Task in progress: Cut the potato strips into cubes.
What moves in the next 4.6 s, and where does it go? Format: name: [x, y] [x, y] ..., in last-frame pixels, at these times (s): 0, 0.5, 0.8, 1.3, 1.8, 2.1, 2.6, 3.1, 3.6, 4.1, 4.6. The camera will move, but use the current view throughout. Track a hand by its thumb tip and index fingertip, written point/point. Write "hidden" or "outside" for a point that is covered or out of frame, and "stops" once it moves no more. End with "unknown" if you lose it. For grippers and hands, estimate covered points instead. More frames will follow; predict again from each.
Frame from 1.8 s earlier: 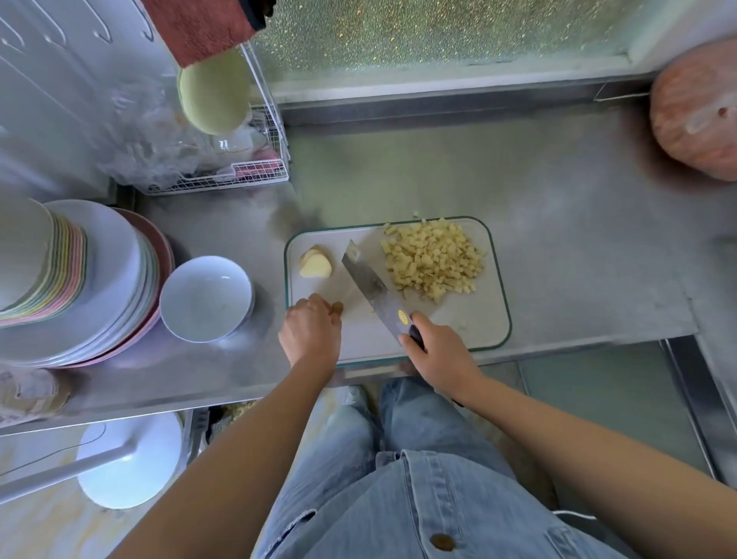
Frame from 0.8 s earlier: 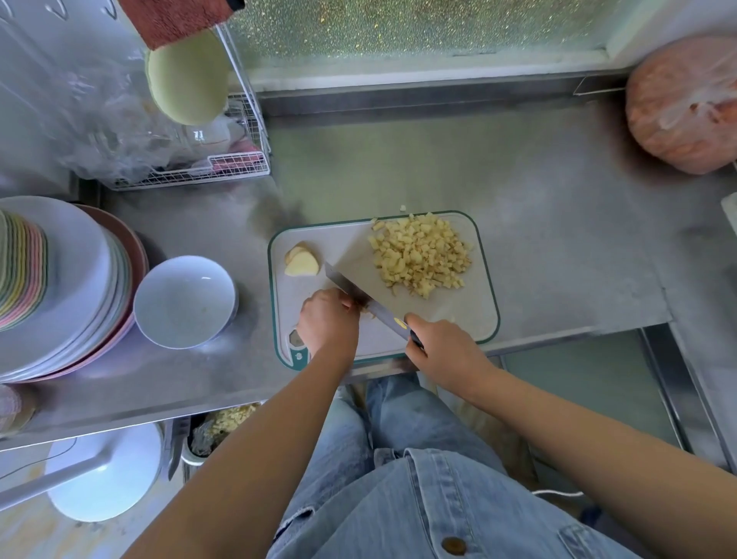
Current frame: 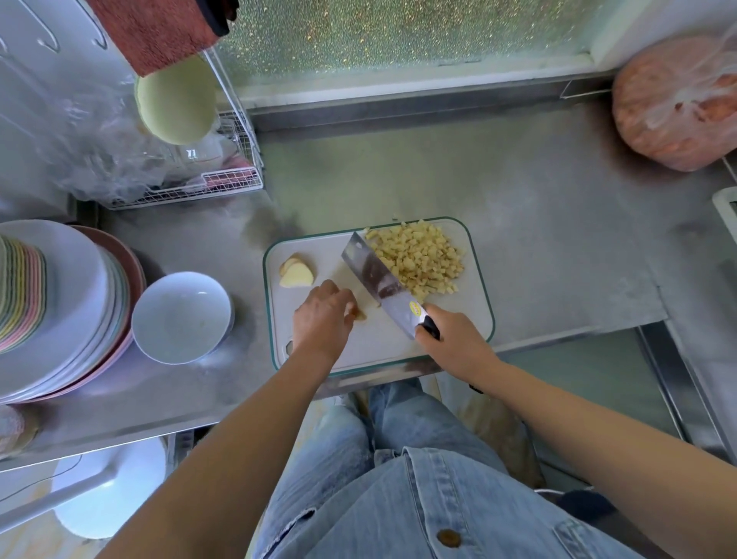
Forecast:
cleaver with black handle: [393, 293] [382, 313] [375, 316] [372, 318] [378, 302] [387, 328] [389, 289] [360, 272] [363, 272] [364, 281] [364, 310]
wedge-shaped potato slice: [296, 275] [296, 275] [296, 275] [296, 275] [296, 275] [296, 275] [296, 275] [301, 273] [306, 281] [320, 307] [321, 306]
left hand: [351, 309]/[351, 304] [355, 316]/[355, 320] [348, 318]/[355, 318] [347, 320]/[353, 317] [327, 324]/[335, 318] [319, 325]/[326, 318] [308, 309]/[314, 307] [299, 277]/[289, 246] [312, 289]/[304, 281] [328, 312]/[306, 297] [325, 311]/[303, 304]
right hand: [420, 325]/[437, 333] [407, 344]/[421, 353] [399, 343]/[408, 350] [397, 347]/[407, 355] [404, 335]/[417, 343] [415, 354]/[428, 361] [411, 321]/[425, 329] [384, 301]/[394, 306] [386, 303]/[395, 309] [388, 311]/[399, 317] [399, 334]/[412, 337]

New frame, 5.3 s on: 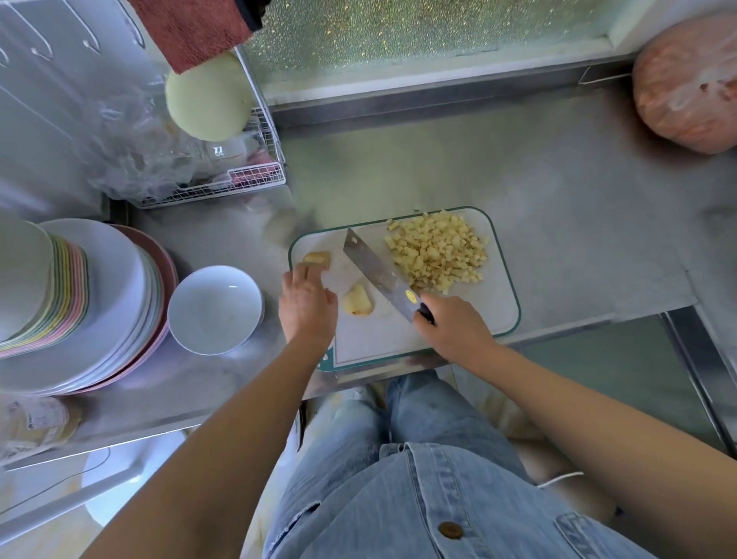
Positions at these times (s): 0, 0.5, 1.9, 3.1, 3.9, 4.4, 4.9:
cleaver with black handle: [393, 286] [393, 282] [390, 303] [381, 300] [380, 301] [373, 295] [375, 302]
small potato chunk: [317, 259] [328, 260] [355, 303] hidden hidden hidden hidden
left hand: [320, 290]/[320, 267] [330, 264]/[314, 258] [363, 310]/[350, 294] [357, 303]/[351, 299] [356, 314]/[351, 313] [354, 309]/[350, 305] [344, 306]/[347, 304]
right hand: [421, 311]/[437, 319] [418, 310]/[433, 318] [415, 331]/[430, 340] [412, 323]/[420, 327] [414, 322]/[425, 326] [402, 319]/[411, 325] [408, 321]/[422, 326]

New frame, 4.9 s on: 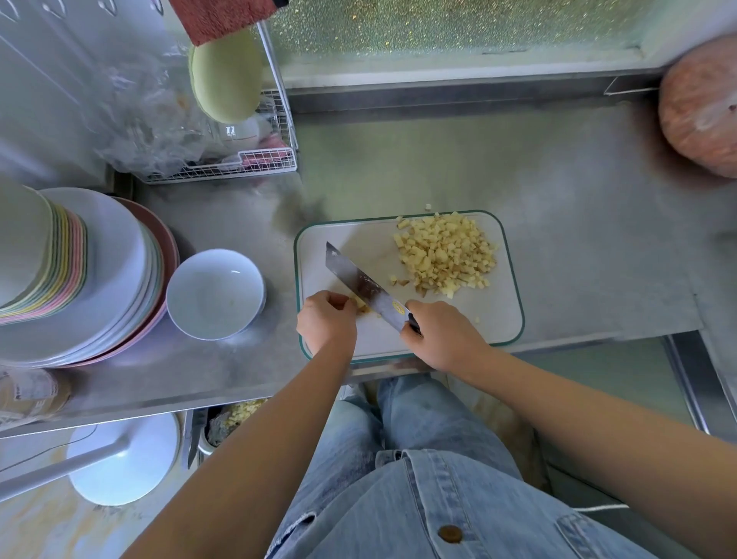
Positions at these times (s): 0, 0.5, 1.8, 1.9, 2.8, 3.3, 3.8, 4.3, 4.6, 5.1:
cleaver with black handle: [379, 300] [376, 291] [419, 280] [418, 282] [392, 301] [380, 296] [384, 286] [376, 296] stops
wedge-shaped potato slice: [359, 305] [360, 305] [372, 301] [373, 301] [370, 303] [368, 304] [368, 302] [365, 304] [365, 307] [361, 309]
left hand: [346, 301]/[350, 300] [350, 301]/[351, 301] [354, 302]/[378, 278] [358, 299]/[376, 277] [363, 322]/[366, 315] [357, 329]/[362, 325] [358, 319]/[358, 313] [356, 322]/[357, 317] [357, 322]/[356, 318] [356, 320]/[351, 311]
right hand: [411, 322]/[426, 328] [406, 319]/[419, 327] [439, 311]/[457, 323] [438, 314]/[457, 325] [416, 327]/[431, 337] [404, 325]/[412, 332] [407, 314]/[417, 324] [400, 325]/[407, 330] stops

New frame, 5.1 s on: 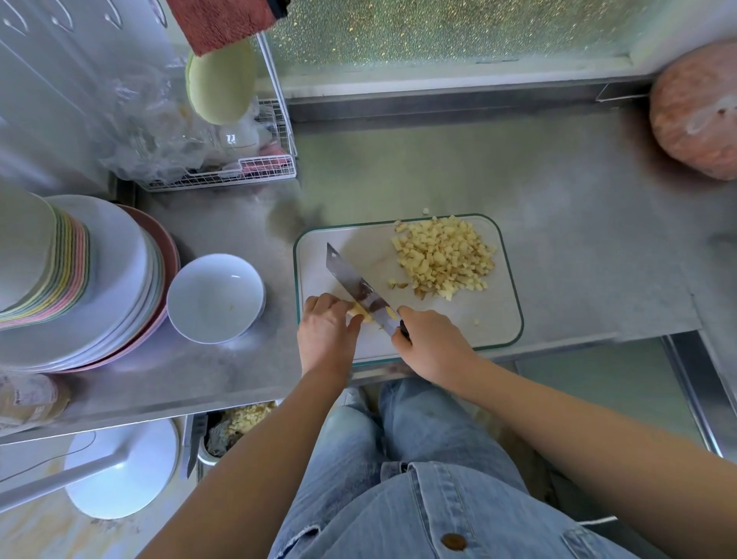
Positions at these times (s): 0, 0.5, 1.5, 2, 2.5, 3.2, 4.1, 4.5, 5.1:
cleaver with black handle: [373, 303] [370, 302] [363, 303] [368, 289] [363, 303] [431, 267] [458, 259] [469, 249] [404, 275]
pile of potato cubes: [443, 255] [443, 255] [443, 255] [443, 255] [443, 255] [456, 252] [462, 250] [444, 257] [463, 244]
left hand: [355, 323]/[351, 314] [354, 321]/[351, 314] [350, 321]/[346, 320] [339, 325]/[342, 312] [321, 330]/[323, 312] [406, 289]/[400, 266] [405, 266]/[389, 244] [416, 262]/[406, 268] [377, 270]/[393, 272]
right hand: [400, 326]/[409, 333] [396, 331]/[402, 337] [387, 328]/[395, 333] [393, 319]/[402, 328] [387, 330]/[397, 341] [432, 293]/[432, 298] [464, 286]/[467, 294] [478, 268]/[476, 280] [446, 278]/[422, 264]

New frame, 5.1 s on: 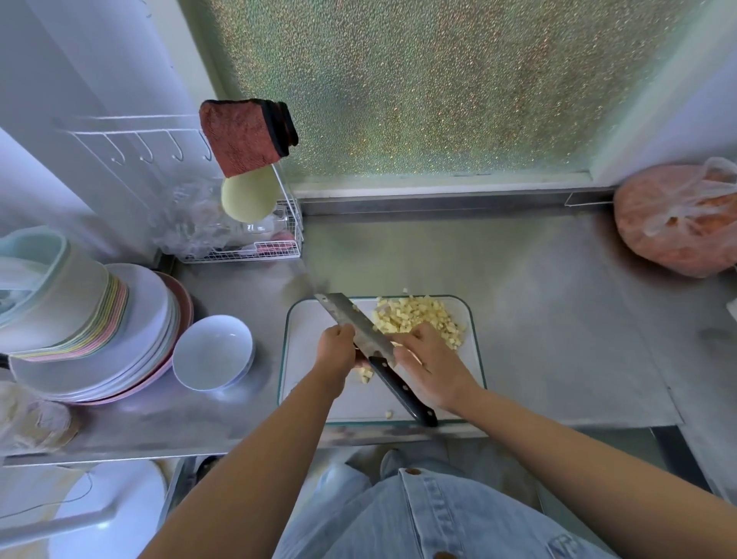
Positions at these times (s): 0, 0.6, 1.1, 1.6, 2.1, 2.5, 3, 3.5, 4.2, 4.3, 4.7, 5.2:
cleaver with black handle: [372, 343] [359, 354] [348, 361] [329, 364] [368, 330] [458, 297] [444, 308] [443, 303] [426, 306] [432, 295] [487, 314] [480, 334]
pile of potato cubes: [417, 319] [422, 323] [421, 328] [412, 330] [414, 326] [414, 326] [415, 327] [415, 332] stops
left hand: [348, 337]/[364, 340] [340, 347]/[355, 355] [333, 345]/[345, 361] [313, 356]/[319, 368] [360, 330]/[376, 339] [371, 321]/[370, 311] [361, 330]/[354, 317] [360, 331]/[352, 315] [361, 332]/[352, 312] [359, 332]/[353, 313] [376, 332]/[366, 315] [377, 343]/[364, 319]
right hand: [397, 347]/[386, 335] [373, 331]/[369, 333] [355, 335]/[349, 326] [344, 345]/[340, 357] [392, 368]/[381, 339] [476, 315]/[471, 305] [471, 319]/[456, 308] [469, 310]/[455, 303] [447, 310]/[432, 302] [454, 309]/[444, 301] [508, 333]/[509, 343] [501, 352]/[502, 360]

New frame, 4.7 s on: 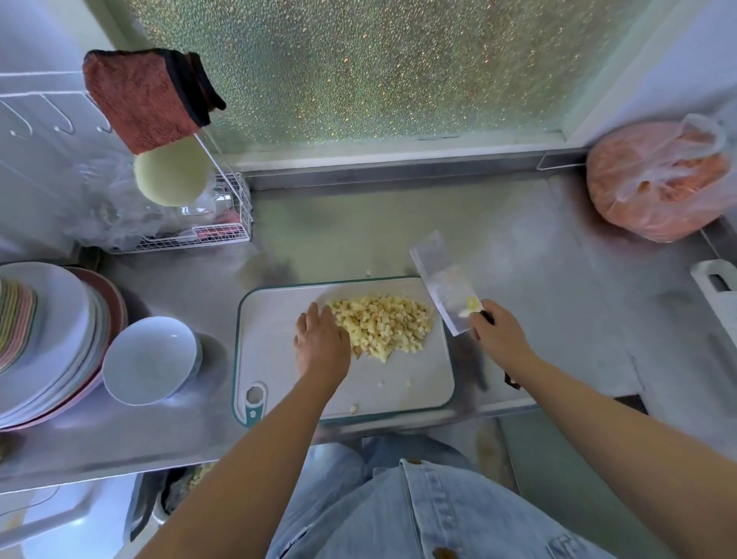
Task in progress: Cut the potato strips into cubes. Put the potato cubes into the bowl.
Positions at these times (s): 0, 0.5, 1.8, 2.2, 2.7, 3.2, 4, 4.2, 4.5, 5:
cleaver with black handle: [454, 296] [448, 315] [394, 327] [319, 338] [313, 335] [328, 336] [301, 328] [308, 327] [309, 320] [315, 340]
small white bowl: [151, 361] [151, 361] [151, 361] [151, 361] [219, 332] [275, 344] [262, 338] [262, 338] [262, 338] hidden
pile of potato cubes: [380, 324] [380, 324] [358, 320] [304, 323] [304, 317] [312, 313] [280, 299] [288, 292] [290, 288] [303, 314]
left hand: [336, 323]/[325, 303] [339, 334]/[323, 308] [308, 333]/[312, 339] [170, 373]/[204, 379] [209, 366]/[202, 366] [248, 365]/[231, 371] [274, 383]/[291, 347] [277, 382]/[291, 352] [287, 389]/[302, 352] [286, 316]/[287, 282]
right hand: [476, 315]/[477, 326] [469, 333]/[470, 343] [417, 341]/[422, 348] [344, 349]/[351, 357] [340, 346]/[344, 356] [356, 345]/[361, 352] [327, 335]/[331, 349] [331, 329]/[337, 348] [332, 335]/[335, 347] [342, 345]/[350, 356]

